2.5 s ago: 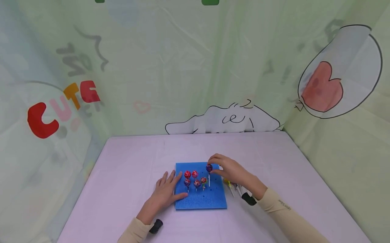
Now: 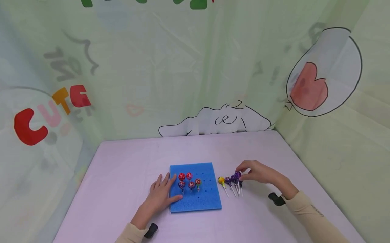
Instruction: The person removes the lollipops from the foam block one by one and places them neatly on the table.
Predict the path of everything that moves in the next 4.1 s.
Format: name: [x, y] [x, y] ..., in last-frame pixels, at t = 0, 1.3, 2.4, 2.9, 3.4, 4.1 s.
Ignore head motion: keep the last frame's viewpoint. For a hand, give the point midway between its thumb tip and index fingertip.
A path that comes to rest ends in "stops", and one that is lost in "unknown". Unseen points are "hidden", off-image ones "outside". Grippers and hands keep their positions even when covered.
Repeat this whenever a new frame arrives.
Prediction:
purple lollipop: [238, 176] [246, 179] stops
right hand: [246, 175] [254, 179] [247, 173] [232, 170] [213, 179] [206, 183]

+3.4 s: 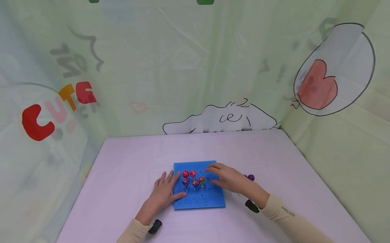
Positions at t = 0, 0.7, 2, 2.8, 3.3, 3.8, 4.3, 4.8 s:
green lollipop: [202, 180] [202, 180] [205, 178] [216, 178] [225, 176] [233, 174] [244, 174] [253, 175]
right hand: [217, 177] [210, 181] [213, 179] [223, 179] [234, 175] [242, 174] [252, 174] [261, 174]

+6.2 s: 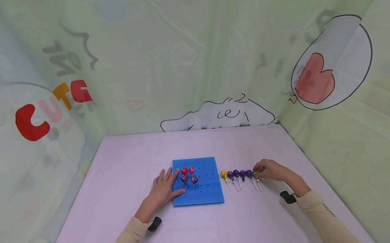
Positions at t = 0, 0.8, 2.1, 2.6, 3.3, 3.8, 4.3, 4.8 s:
pink lollipop: [191, 170] [191, 170] [191, 170] [191, 170] [191, 170] [190, 170] [192, 167] [198, 163]
right hand: [263, 174] [258, 169] [231, 165] [217, 167] [200, 170] [200, 170] [201, 168] [207, 165]

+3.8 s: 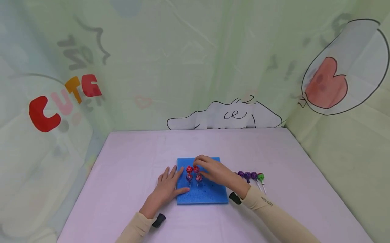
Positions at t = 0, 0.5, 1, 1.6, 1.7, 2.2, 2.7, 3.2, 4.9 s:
pink lollipop: [196, 169] [197, 166] [204, 163] [212, 167] [214, 167] [223, 170] [232, 170] [239, 171] [269, 173]
right hand: [205, 170] [206, 168] [213, 165] [220, 168] [222, 169] [231, 171] [240, 172] [247, 172] [276, 176]

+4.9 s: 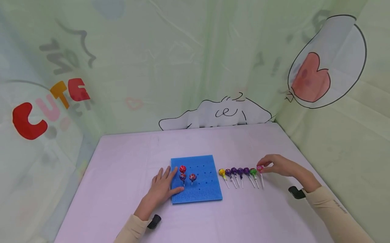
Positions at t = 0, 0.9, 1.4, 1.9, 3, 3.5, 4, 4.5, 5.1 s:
right hand: [267, 170] [267, 172] [268, 171] [264, 167] [243, 164] [234, 165] [222, 168] [205, 175] [201, 177]

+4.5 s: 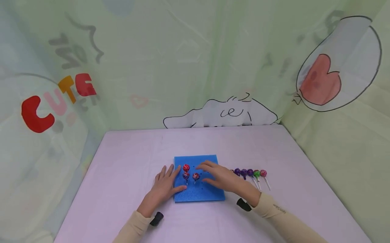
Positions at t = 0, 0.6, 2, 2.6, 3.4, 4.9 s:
purple lollipop: [196, 176] [196, 176] [204, 167] [211, 166] [221, 165] [239, 166]
right hand: [209, 175] [204, 177] [213, 169] [220, 168] [230, 166] [248, 166]

